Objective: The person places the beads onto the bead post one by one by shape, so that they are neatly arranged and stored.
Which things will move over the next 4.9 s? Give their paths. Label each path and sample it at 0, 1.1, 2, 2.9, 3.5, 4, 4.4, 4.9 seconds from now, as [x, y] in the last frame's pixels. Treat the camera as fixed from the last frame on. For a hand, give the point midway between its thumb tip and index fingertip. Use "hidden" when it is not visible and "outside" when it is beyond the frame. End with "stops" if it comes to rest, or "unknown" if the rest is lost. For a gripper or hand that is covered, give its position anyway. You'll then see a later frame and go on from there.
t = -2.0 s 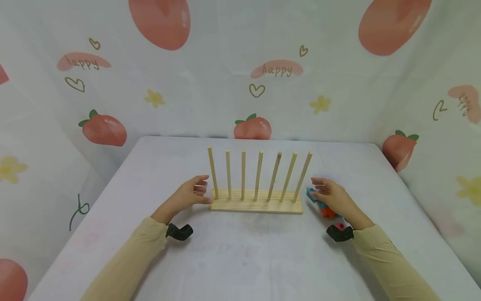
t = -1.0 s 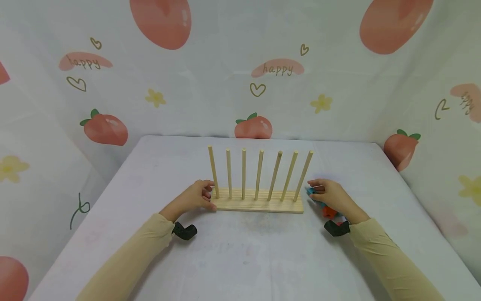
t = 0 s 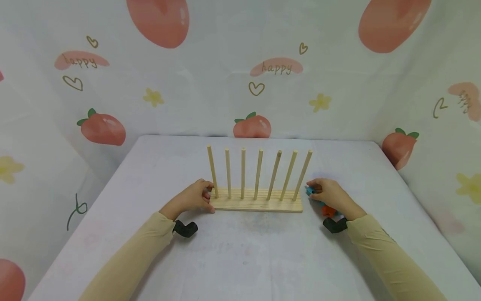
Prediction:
blue semicircle bead: [310, 191] [312, 180] [318, 174] [324, 166] [326, 160] [303, 151] [278, 143] [249, 136]
right hand: [307, 192] [309, 179] [315, 174] [324, 166] [326, 162] [302, 152] [276, 144] [246, 136]

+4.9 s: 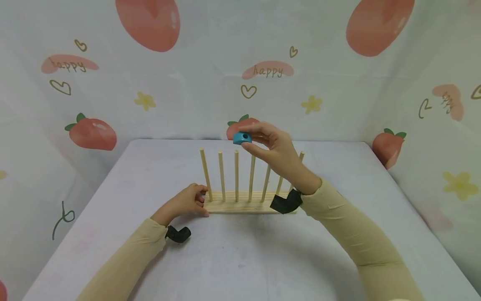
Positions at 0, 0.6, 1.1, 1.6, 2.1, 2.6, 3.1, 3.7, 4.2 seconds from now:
blue semicircle bead: [242, 138] [222, 144] [220, 149] [220, 151] [220, 151] [224, 200] stops
right hand: [239, 138] [217, 144] [214, 149] [214, 151] [214, 152] [213, 150] [215, 150] [246, 149] [297, 156]

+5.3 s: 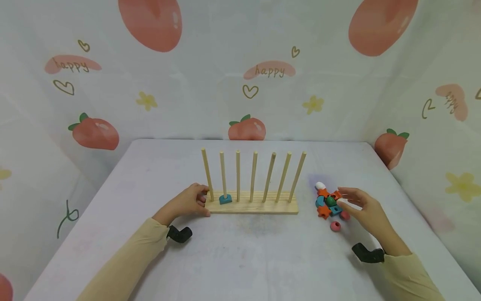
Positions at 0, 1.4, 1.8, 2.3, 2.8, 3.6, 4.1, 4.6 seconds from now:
blue semicircle bead: [335, 211] [335, 211] [335, 212] [336, 211] [335, 204] [337, 200] [326, 194] [314, 192]
pink round bead: [345, 215] [345, 215] [350, 222] [356, 232] [363, 239] [363, 239] [363, 239] hidden
right hand: [337, 196] [332, 215] [333, 217] [333, 215] [332, 208] [333, 203] [324, 196] [311, 195]

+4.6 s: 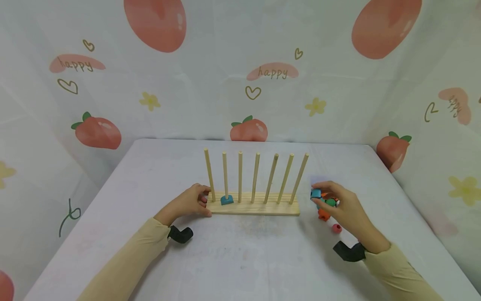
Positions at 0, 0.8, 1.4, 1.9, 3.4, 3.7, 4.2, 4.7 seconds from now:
blue semicircle bead: [316, 194] [293, 191] [280, 180] [263, 172] [228, 140] [226, 144] [224, 150] [223, 151]
right hand: [313, 197] [288, 195] [277, 184] [261, 176] [226, 140] [224, 145] [221, 149] [221, 151]

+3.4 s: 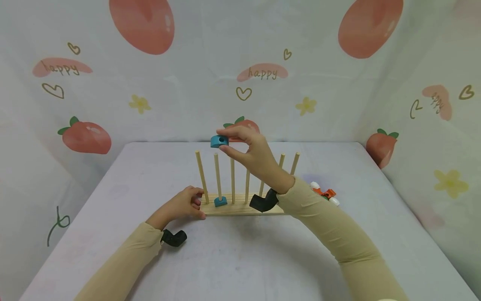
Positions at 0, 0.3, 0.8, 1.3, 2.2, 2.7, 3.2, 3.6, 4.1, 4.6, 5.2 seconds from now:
blue semicircle bead: [219, 141] [218, 146] [216, 151] [215, 153] [221, 200] stops
right hand: [217, 142] [215, 146] [213, 151] [212, 152] [211, 153] [215, 152] [245, 144] [287, 142] [313, 166] [315, 189] [314, 203]

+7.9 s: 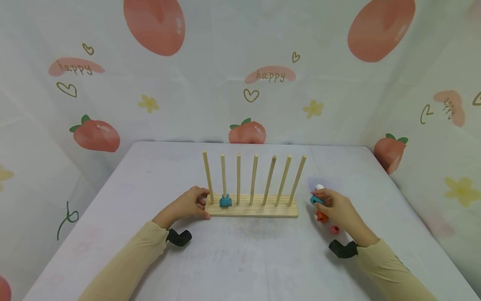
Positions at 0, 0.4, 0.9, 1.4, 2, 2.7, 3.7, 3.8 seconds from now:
blue semicircle bead: [316, 201] [317, 199] [317, 199] [316, 199] [315, 195] [314, 186] [316, 166] [314, 165]
right hand: [312, 201] [312, 198] [311, 198] [310, 200] [310, 196] [313, 188] [317, 167] [316, 166]

